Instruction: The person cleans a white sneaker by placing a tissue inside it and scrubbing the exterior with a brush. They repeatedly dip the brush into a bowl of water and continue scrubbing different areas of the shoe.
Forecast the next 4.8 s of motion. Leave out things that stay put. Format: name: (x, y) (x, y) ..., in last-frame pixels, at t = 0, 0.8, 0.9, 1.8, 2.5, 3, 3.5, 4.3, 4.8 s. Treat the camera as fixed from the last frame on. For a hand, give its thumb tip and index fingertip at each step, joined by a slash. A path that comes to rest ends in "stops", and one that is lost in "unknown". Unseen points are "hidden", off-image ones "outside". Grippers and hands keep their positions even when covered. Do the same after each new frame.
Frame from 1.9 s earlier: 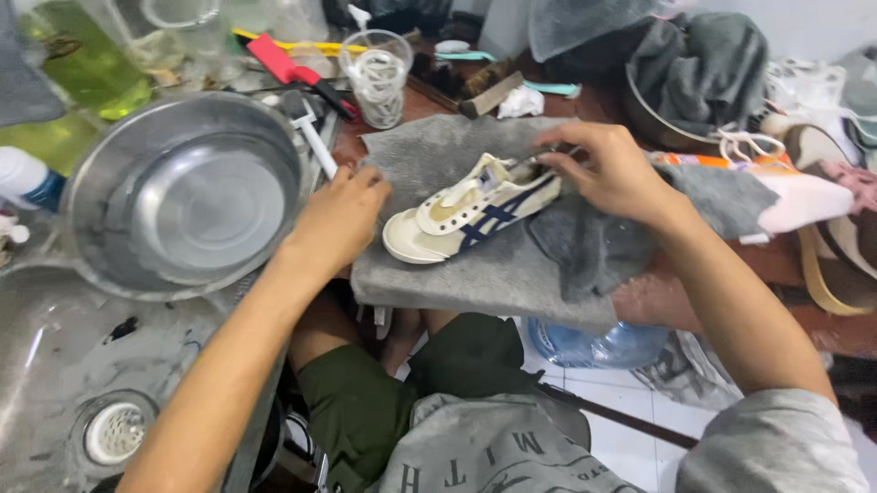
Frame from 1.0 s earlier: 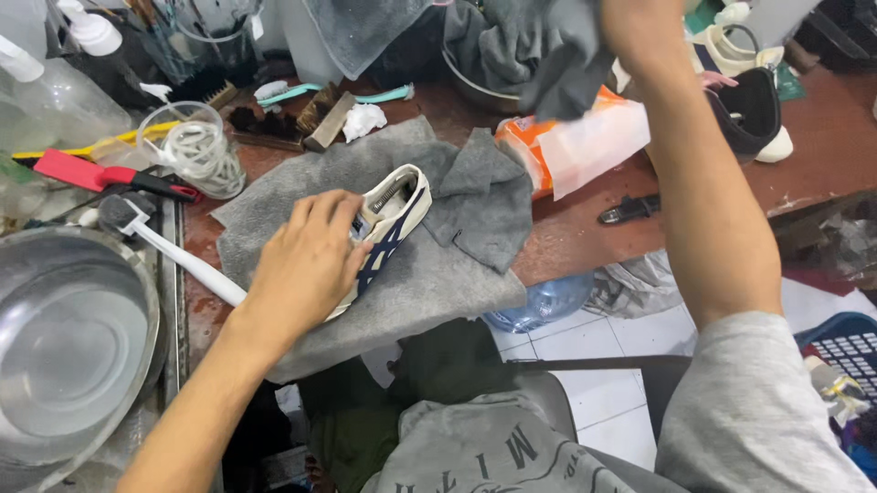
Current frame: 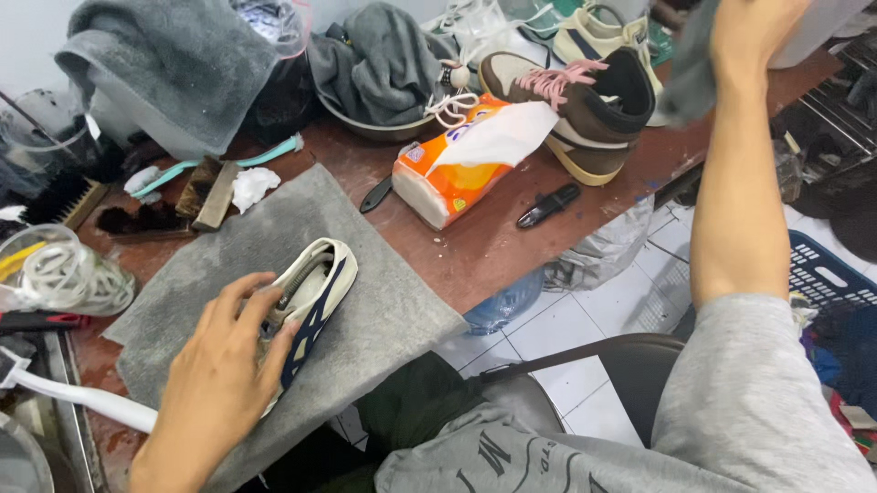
white sneaker with navy stripes: (304, 312) (304, 319) (293, 329) (283, 339) (303, 315) (312, 311) (355, 273) (277, 288) (277, 288)
wooden bristle brush: (210, 192) (210, 192) (210, 192) (160, 216) (218, 287) stops
white tissue sheet: (500, 134) (500, 134) (500, 134) (500, 134) (500, 134) (468, 167) (517, 98) (352, 361) (312, 335)
orange tissue pack: (459, 167) (459, 167) (459, 167) (459, 167) (421, 198) (440, 182) (458, 167) stops
crumpled white tissue wad: (254, 186) (254, 186) (254, 186) (254, 186) (254, 186) (235, 210) (217, 203) stops
gray cloth: (692, 66) (645, 148) stops
left hand: (294, 331)/(282, 295) (262, 388)/(251, 341) (257, 413)/(234, 371) outside/(225, 467) (269, 375)/(246, 333) (221, 228)/(227, 206) (359, 277)/(355, 256) (290, 316)/(286, 281) (228, 377)/(228, 326)
right hand: (635, 51)/outside (306, 249)/(288, 227) (282, 224)/(256, 205) (177, 236)/(134, 201) (454, 215)/(412, 158) (485, 178)/(471, 165) (556, 35)/(558, 35) (345, 245)/(317, 260) (371, 336)/(354, 305)

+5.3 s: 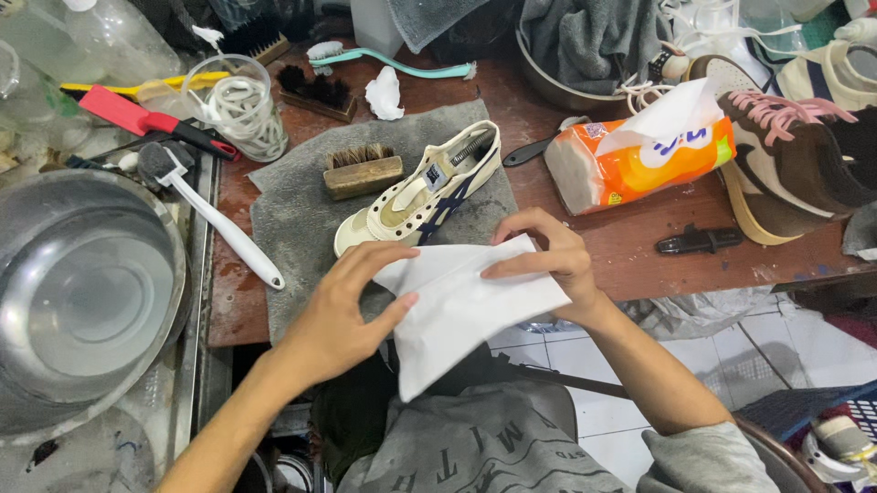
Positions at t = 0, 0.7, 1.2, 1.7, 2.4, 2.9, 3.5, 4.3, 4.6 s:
white sneaker with navy stripes: (419, 194) (419, 194) (419, 194) (419, 194) (419, 194) (430, 191) (417, 192) (422, 173) (411, 184)
white tissue sheet: (463, 304) (486, 275) (494, 250) (506, 241) (514, 254) (484, 256) (484, 256) (476, 268) (462, 272)
left hand: (407, 299)/(417, 257) (436, 299)/(430, 273) (451, 292)/(435, 261) (445, 275)/(440, 264) (431, 266)/(431, 258) (406, 263)/(397, 183) (391, 258)/(362, 169) (378, 233)/(361, 156) (448, 296)/(432, 242)
right hand: (490, 274)/(489, 277) (496, 233)/(495, 221) (504, 209)/(506, 185) (518, 199)/(518, 173) (556, 208)/(535, 180) (472, 184)/(477, 165) (459, 163)/(470, 146) (495, 241)/(498, 234) (472, 249)/(470, 238)

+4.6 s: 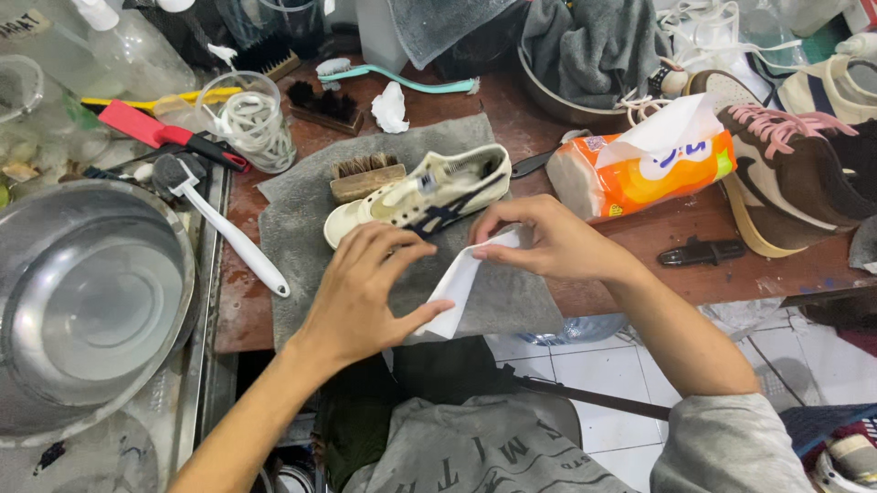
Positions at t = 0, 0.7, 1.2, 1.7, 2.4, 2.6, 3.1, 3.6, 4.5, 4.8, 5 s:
white sneaker with navy stripes: (419, 197) (419, 197) (419, 197) (419, 197) (419, 197) (419, 197) (413, 192) (413, 195) (398, 226) (405, 215) (406, 225)
white tissue sheet: (463, 281) (423, 235) (420, 235) (412, 237) (416, 235) (413, 235) (409, 235) (406, 234) (405, 234) (401, 241) (401, 241)
left hand: (449, 304)/(434, 251) (360, 236)/(363, 227) (352, 232)/(352, 223) (346, 234)/(347, 224) (341, 238)/(343, 229) (341, 236)/(343, 228) (344, 233)/(340, 221) (334, 260)/(349, 225) (339, 296)/(341, 236) (337, 281)/(333, 232) (337, 290)/(338, 241)
right hand: (473, 258)/(472, 247) (473, 186)/(468, 180) (475, 181)/(479, 178) (471, 196)/(464, 187) (487, 186)/(481, 184) (480, 191)/(470, 183) (457, 209)/(460, 189) (458, 208)/(460, 193) (442, 181)/(442, 178) (389, 123)/(394, 106) (359, 198)/(329, 158)

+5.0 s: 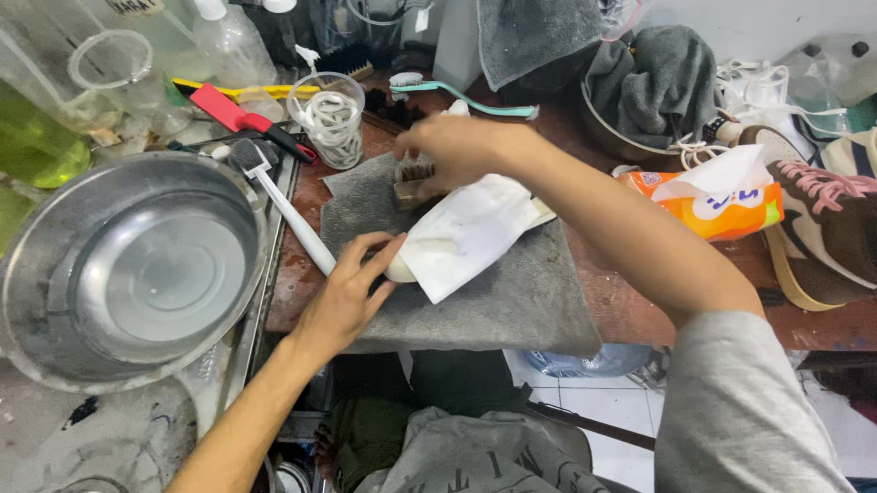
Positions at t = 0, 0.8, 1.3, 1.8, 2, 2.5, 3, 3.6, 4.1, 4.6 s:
white sneaker with navy stripes: (466, 230) (447, 247) (445, 245) (439, 253) (455, 235) (458, 240) (448, 237) (445, 245) (445, 236) (438, 247)
wooden bristle brush: (417, 185) (180, 194) (170, 243) (157, 207) (180, 153) (458, 174) (462, 205) (430, 199) (459, 200) (424, 214)
left hand: (391, 284)/(404, 237) (394, 284)/(397, 245) (401, 283)/(399, 247) (399, 282)/(392, 247) (394, 285)/(390, 256) (389, 284)/(383, 274) (391, 277)/(389, 264) stops
right hand: (423, 200)/(399, 160) (156, 229)/(146, 187) (166, 268)/(144, 230) (177, 225)/(135, 200) (187, 187)/(125, 138) (452, 201)/(435, 154) (470, 219)/(456, 189) (437, 227)/(425, 179) (472, 235)/(466, 194) (435, 239)/(418, 204)

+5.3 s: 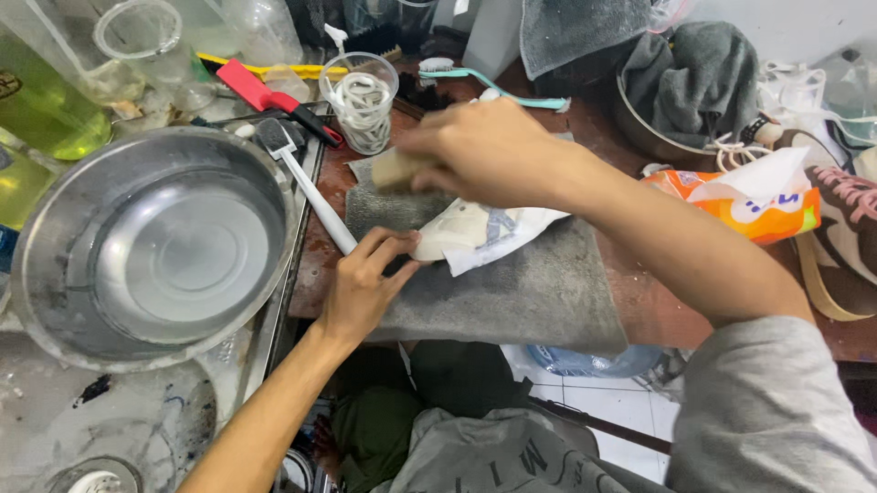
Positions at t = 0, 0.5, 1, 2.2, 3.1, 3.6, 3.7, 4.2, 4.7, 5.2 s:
white sneaker with navy stripes: (486, 226) (498, 222) (491, 222) (479, 218) (505, 211) (509, 211) (505, 211) (508, 213) stops
wooden bristle brush: (400, 168) (448, 152) (451, 155) (511, 195) (591, 148) (608, 157) (584, 177) (567, 151) (574, 139) (512, 132)
right hand: (416, 185)/(411, 157) (464, 160)/(443, 130) (461, 176)/(446, 126) (531, 216)/(518, 175) (595, 176)/(601, 129) (616, 186)/(622, 141) (598, 201)/(595, 166) (572, 176)/(576, 132) (580, 167)/(581, 113) (535, 144)/(510, 108)

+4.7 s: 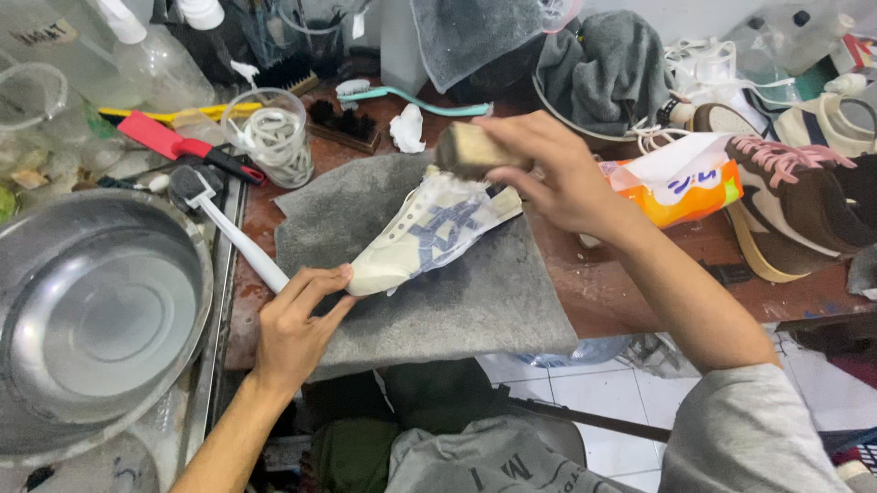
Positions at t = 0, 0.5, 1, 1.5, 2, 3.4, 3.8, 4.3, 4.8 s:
wooden bristle brush: (476, 149) (408, 154) (395, 134) (489, 183) (505, 140) (435, 149) (423, 143) (499, 155) (469, 247)
right hand: (488, 176)/(476, 124) (432, 163)/(402, 130) (412, 149)/(388, 115) (490, 170)/(473, 159) (513, 168)/(517, 121) (445, 130)/(421, 128) (427, 125)/(411, 123) (515, 175)/(506, 142) (486, 260)/(476, 242)

